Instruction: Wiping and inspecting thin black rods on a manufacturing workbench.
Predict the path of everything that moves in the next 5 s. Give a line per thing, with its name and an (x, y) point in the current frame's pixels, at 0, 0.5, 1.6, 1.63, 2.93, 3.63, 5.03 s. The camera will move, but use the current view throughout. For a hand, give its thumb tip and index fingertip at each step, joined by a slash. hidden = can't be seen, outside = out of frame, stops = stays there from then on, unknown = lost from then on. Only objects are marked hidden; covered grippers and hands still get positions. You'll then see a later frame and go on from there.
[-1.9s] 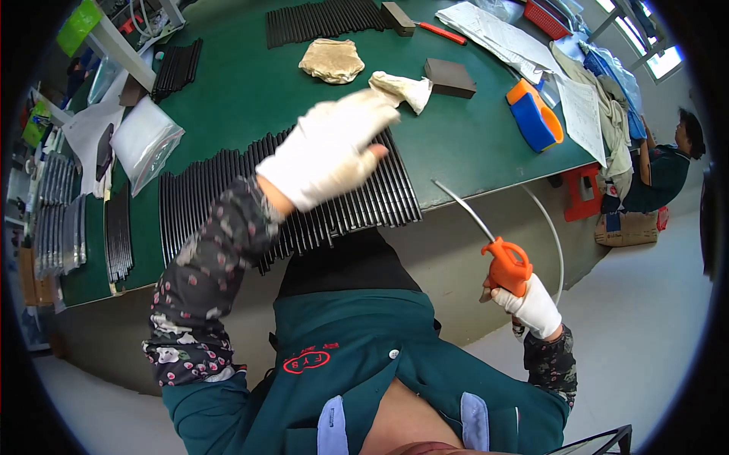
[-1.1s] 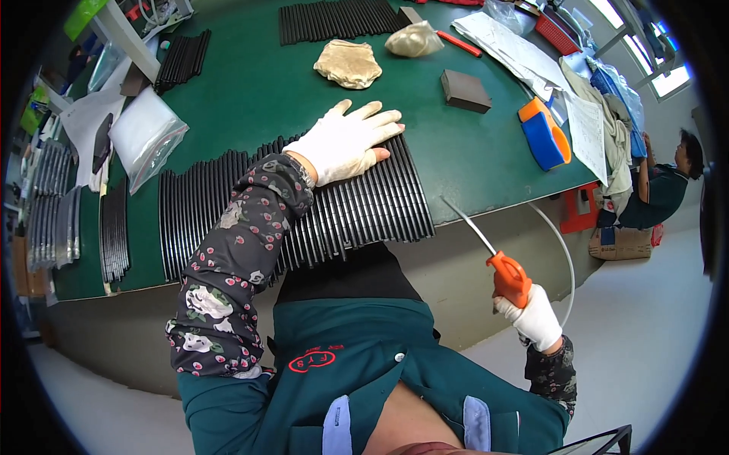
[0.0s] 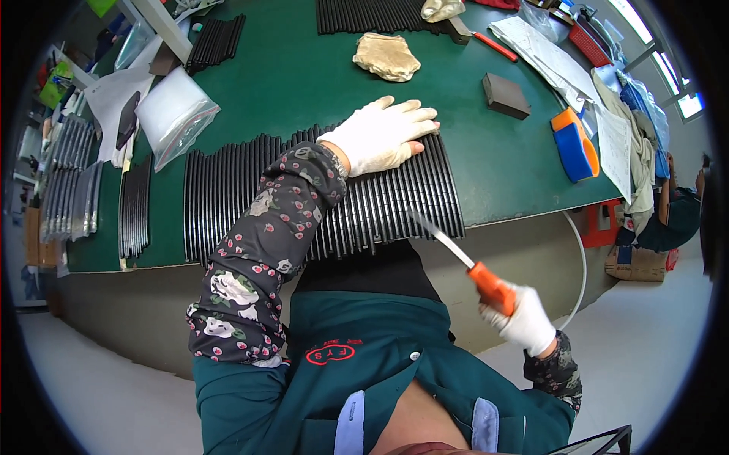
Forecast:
orange air blow gun: (491, 288) (473, 314) (526, 316) (527, 316) (463, 288) (435, 280) (382, 290)
right hand: (477, 312)/(482, 302) (467, 337)/(471, 329) (510, 337)/(511, 328) (508, 338)/(510, 329) (449, 321)/(457, 307) (430, 303)/(440, 288) (391, 310)/(389, 290)

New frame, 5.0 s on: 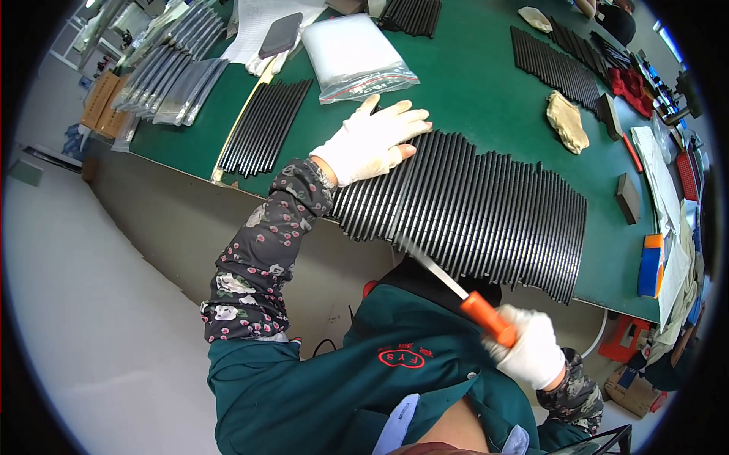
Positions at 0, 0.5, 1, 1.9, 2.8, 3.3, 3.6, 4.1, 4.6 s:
orange air blow gun: (490, 320) (482, 289) (514, 248) (490, 234) (528, 265) (514, 278) (526, 283) (536, 293) (543, 287)
left hand: (405, 151)/(426, 126) (404, 145)/(426, 127) (370, 92)/(403, 87) (369, 96)/(402, 95) (415, 150)/(423, 120) (408, 163)/(429, 122) (407, 163)/(429, 123) (446, 210)/(461, 148) (441, 204)/(455, 152)
right hand: (489, 339)/(495, 321) (472, 326)/(483, 309) (497, 285)/(503, 273) (479, 268)/(489, 270) (509, 299)/(514, 299) (501, 312)/(506, 308) (512, 314)/(517, 310) (517, 324)/(519, 315) (522, 318)/(525, 312)

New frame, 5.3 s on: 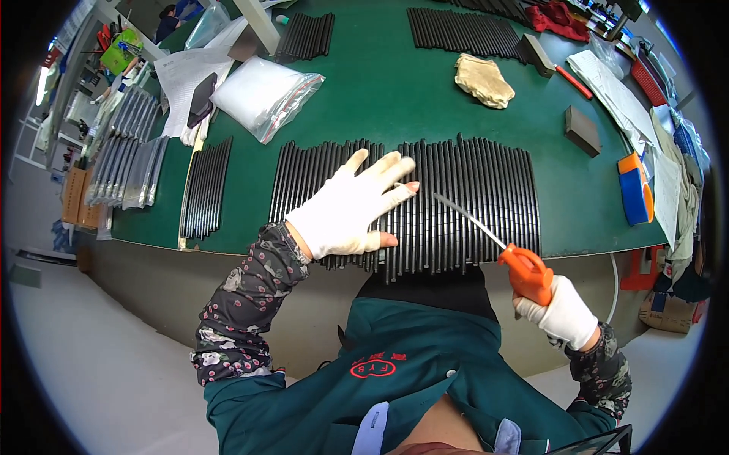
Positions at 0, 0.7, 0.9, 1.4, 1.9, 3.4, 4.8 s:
orange air blow gun: (527, 273) (532, 261) (525, 274) (512, 277) (486, 247) (528, 273) (559, 266)
wide row of thin black rods: (406, 207) (407, 205) (406, 206) (405, 207) hidden (410, 202) (429, 204)
left hand: (389, 243)/(413, 184) (394, 247)/(405, 178) (393, 263)/(396, 187) (391, 277)/(402, 206) unknown
right hand: (512, 312)/(513, 302) (516, 298)/(517, 296) (515, 308)/(514, 302) (502, 312)/(501, 301) (479, 285)/(480, 269) (517, 304)/(519, 297) (543, 298)/(544, 296)

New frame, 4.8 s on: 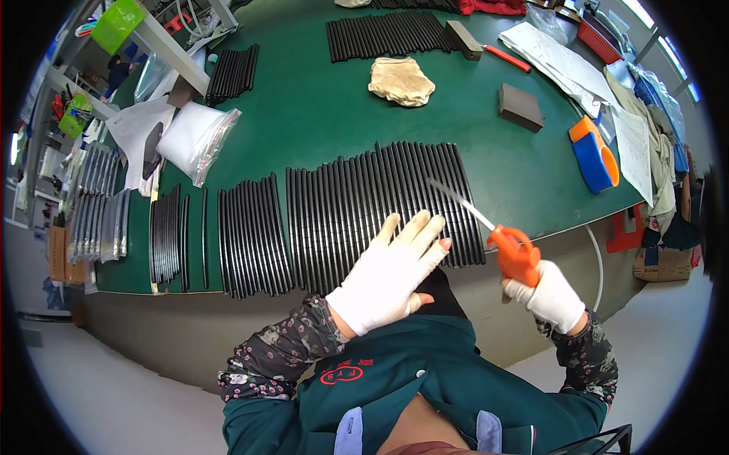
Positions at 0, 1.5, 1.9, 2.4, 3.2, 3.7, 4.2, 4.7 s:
orange air blow gun: (515, 254) (529, 274) (544, 284) (538, 248) (523, 197) hidden hidden hidden
left hand: (424, 300)/(445, 241) (460, 291)/(490, 240) (454, 291)/(483, 241) (385, 290)/(429, 245) (271, 256)/(286, 212) (251, 262)/(249, 223) (216, 251)/(201, 225) (235, 217)/(222, 202)
right hand: (502, 291)/(505, 287) (518, 297)/(521, 293) (529, 300)/(527, 283) (524, 240)/(522, 238) (514, 186)/(511, 185) (475, 184)/(476, 181) (548, 243)/(555, 233) (488, 182)/(494, 166)

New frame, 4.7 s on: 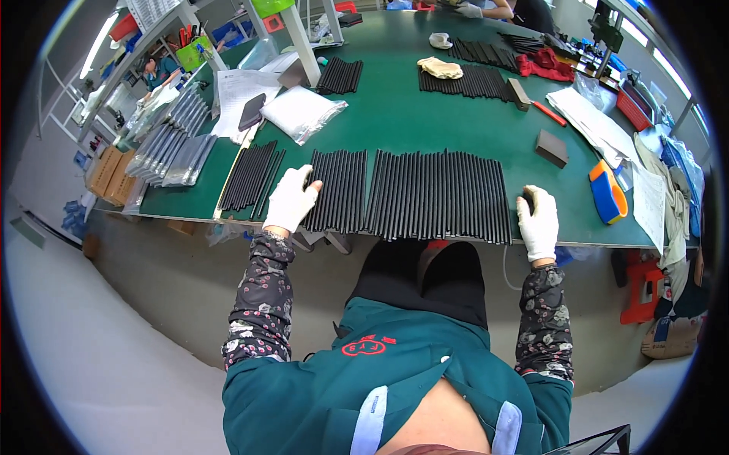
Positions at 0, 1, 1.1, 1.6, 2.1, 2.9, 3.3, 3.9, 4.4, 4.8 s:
small white cloth: (440, 41) (440, 41) (440, 41) (439, 33) (434, 38) (500, 156) (470, 195) (378, 198) (339, 206) (319, 156)
stained beige rag: (440, 68) (440, 68) (440, 68) (440, 68) (445, 56) (529, 159) stops
left hand: (313, 184)/(305, 170) (312, 218)/(301, 202) (316, 221)/(302, 210) (317, 237)/(302, 231) (314, 220)/(301, 207) (307, 186)/(304, 174) (308, 188)/(305, 176) (316, 191)/(311, 178) (311, 181)/(312, 179) (297, 174)/(308, 167)
right hand: (520, 202)/(526, 190) (472, 89)/(471, 78) (453, 70)/(452, 62) (444, 54)/(448, 41) (455, 60)/(458, 58) (518, 193)/(522, 184) (480, 216)/(480, 194) (410, 208)/(379, 196) (370, 222)/(344, 218) (344, 189)/(323, 182)

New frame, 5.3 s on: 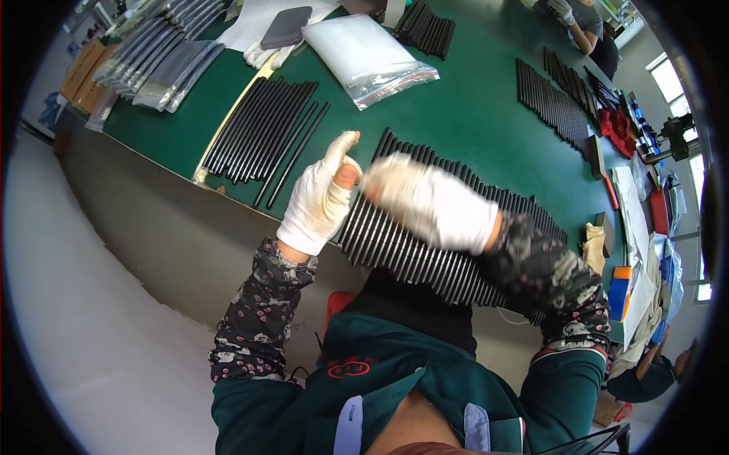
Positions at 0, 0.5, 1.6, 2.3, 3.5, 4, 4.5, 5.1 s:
small white cloth: (383, 173) (425, 147) (369, 199) (464, 130) stops
left hand: (354, 165)/(351, 132) (356, 172)/(354, 143) (385, 269)/(382, 230) stops
right hand: (397, 205)/(376, 187) (438, 170)/(426, 152) (405, 188)/(382, 181) (411, 198)/(397, 184) (399, 191)/(387, 185) (421, 167)/(411, 163) (398, 196)/(384, 183) (399, 197)/(385, 185)

